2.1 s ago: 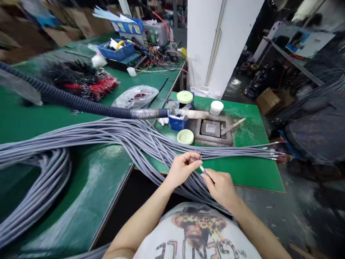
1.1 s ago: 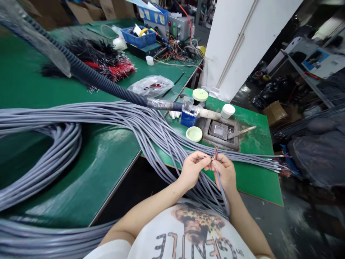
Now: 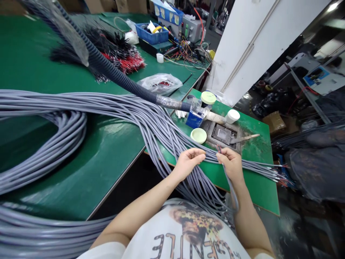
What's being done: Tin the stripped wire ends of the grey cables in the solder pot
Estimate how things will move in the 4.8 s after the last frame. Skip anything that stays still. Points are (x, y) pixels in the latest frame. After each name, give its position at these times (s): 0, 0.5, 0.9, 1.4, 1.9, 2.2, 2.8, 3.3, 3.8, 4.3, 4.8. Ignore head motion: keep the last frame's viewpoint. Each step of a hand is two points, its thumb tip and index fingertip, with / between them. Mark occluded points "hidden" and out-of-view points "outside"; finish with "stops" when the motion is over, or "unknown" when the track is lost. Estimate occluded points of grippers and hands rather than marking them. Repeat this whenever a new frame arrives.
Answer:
grey cable with stripped wire ends: (231, 186) (236, 165) (234, 161) (243, 161) (246, 162) (245, 162) (238, 161) (233, 161) (245, 160) (244, 160) (246, 165)
right hand: (218, 153)/(220, 159) (205, 135)/(207, 138) (203, 135)/(203, 137) (219, 132)/(222, 136) (229, 135)/(230, 138) (227, 135)/(229, 138) (209, 132)/(212, 136) (202, 134)/(204, 136) (223, 133)/(227, 136) (227, 135)/(230, 138) (227, 135)/(231, 140)

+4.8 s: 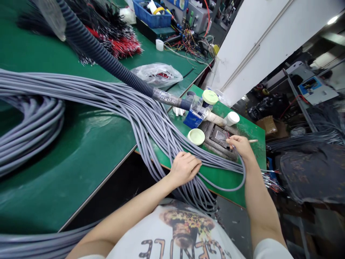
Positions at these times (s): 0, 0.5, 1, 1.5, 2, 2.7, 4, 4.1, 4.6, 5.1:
grey cable with stripped wire ends: (244, 173) (237, 204) (233, 195) (214, 193) (207, 206) (207, 202) (205, 189) (205, 189) (205, 192) (206, 194)
left hand: (200, 165)/(200, 164) (219, 161)/(218, 157) (222, 168)/(227, 169) (216, 167)/(223, 168) (213, 183)/(219, 189) (209, 179)/(213, 181) (203, 165)/(207, 167) (200, 164)/(205, 164) (204, 166)/(208, 166) (206, 171)/(211, 172)
right hand: (227, 140)/(230, 145) (220, 158)/(221, 163) (227, 170)/(226, 155) (220, 173)/(218, 161) (219, 168)/(219, 166) (209, 163)/(209, 165) (213, 163)/(209, 163) (213, 168)/(208, 163) (214, 160)/(211, 157) (210, 153)/(210, 152)

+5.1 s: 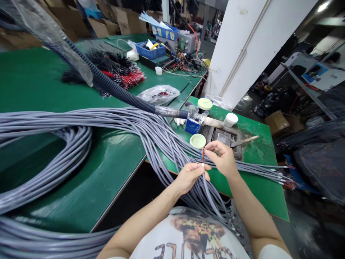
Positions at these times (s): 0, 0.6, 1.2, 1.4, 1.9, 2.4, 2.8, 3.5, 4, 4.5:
grey cable with stripped wire ends: (206, 189) (206, 188) (234, 173) (240, 150) (230, 141) (227, 140) (230, 143) (249, 145) stops
left hand: (204, 168)/(211, 169) (203, 168)/(209, 168) (201, 157)/(206, 153) (203, 166)/(206, 161) (203, 169)/(207, 164) stops
right hand: (206, 152)/(206, 151) (201, 153)/(203, 150) (214, 158)/(208, 151) (218, 135)/(213, 134) (205, 129)/(202, 131) (202, 128)/(200, 131) (204, 130)/(202, 132) (239, 130)/(236, 130) stops

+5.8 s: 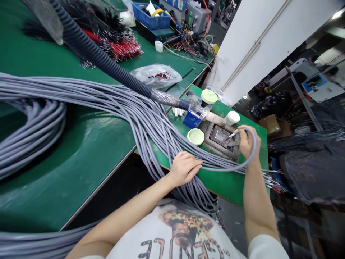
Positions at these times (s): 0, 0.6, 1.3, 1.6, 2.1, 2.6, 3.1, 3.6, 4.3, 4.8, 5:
grey cable with stripped wire ends: (254, 147) (205, 196) (206, 201) (205, 201) (205, 200) (207, 212) (238, 237) hidden hidden hidden hidden
grey cable with stripped wire ends: hidden hidden hidden hidden hidden hidden hidden (242, 190) (225, 198) (221, 188) (221, 188)
left hand: (199, 167)/(202, 163) (203, 177)/(208, 185) (206, 184)/(212, 190) (205, 180)/(213, 190) (204, 177)/(213, 188) (219, 191)/(216, 201) (222, 170)/(222, 167) (224, 188)/(222, 187) (220, 189)/(217, 193) (214, 171)/(212, 172) (215, 174)/(213, 172)
right hand: (240, 131)/(237, 129) (212, 206)/(199, 202) (213, 211)/(201, 207) (213, 210)/(200, 207) (214, 209)/(201, 207) (219, 224)/(208, 220) (260, 243)/(255, 230) (269, 193)/(258, 180) (216, 195)/(213, 202) (219, 186)/(213, 193) (219, 185)/(213, 193)

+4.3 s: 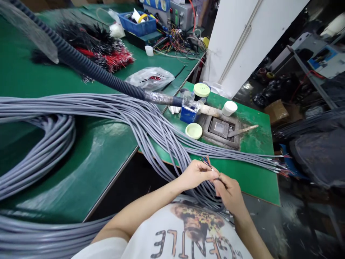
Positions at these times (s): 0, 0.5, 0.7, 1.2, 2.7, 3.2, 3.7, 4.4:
grey cable with stripped wire ends: (224, 183) (219, 174) (219, 174) (217, 174) (223, 164) (222, 162) (236, 157) (237, 156)
left hand: (217, 174)/(215, 179) (211, 159)/(209, 160) (211, 161)/(210, 160) (210, 157)/(210, 157) (175, 208)/(183, 201) unknown
right hand: (216, 182)/(214, 189) (218, 173)/(214, 181) (218, 172)/(214, 181) (216, 173)/(212, 181) (200, 128)/(201, 133) (197, 127)/(197, 130) (223, 123)/(224, 127) (226, 127)/(226, 129)

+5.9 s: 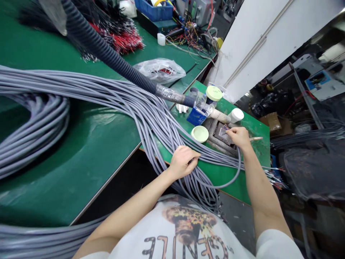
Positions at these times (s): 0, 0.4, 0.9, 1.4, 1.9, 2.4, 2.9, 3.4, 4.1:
grey cable with stripped wire ends: (239, 164) (237, 160) (241, 167) (227, 187) (220, 173) (227, 193) (224, 187) (223, 185) (224, 188)
left hand: (197, 158)/(200, 158) (197, 158)/(201, 158) (198, 158)/(201, 158) (212, 152)/(214, 149) (206, 151)/(207, 158) (214, 157)/(217, 155) (220, 164)/(221, 160) (214, 157)/(216, 157) (220, 163)/(220, 164)
right hand: (228, 131)/(228, 135) (229, 132)/(228, 135) (231, 135)/(231, 142) (213, 150)/(212, 156) (209, 169)/(210, 176) (214, 163)/(213, 170) (218, 152)/(219, 154) (224, 159)/(222, 156) (218, 148)/(219, 151)

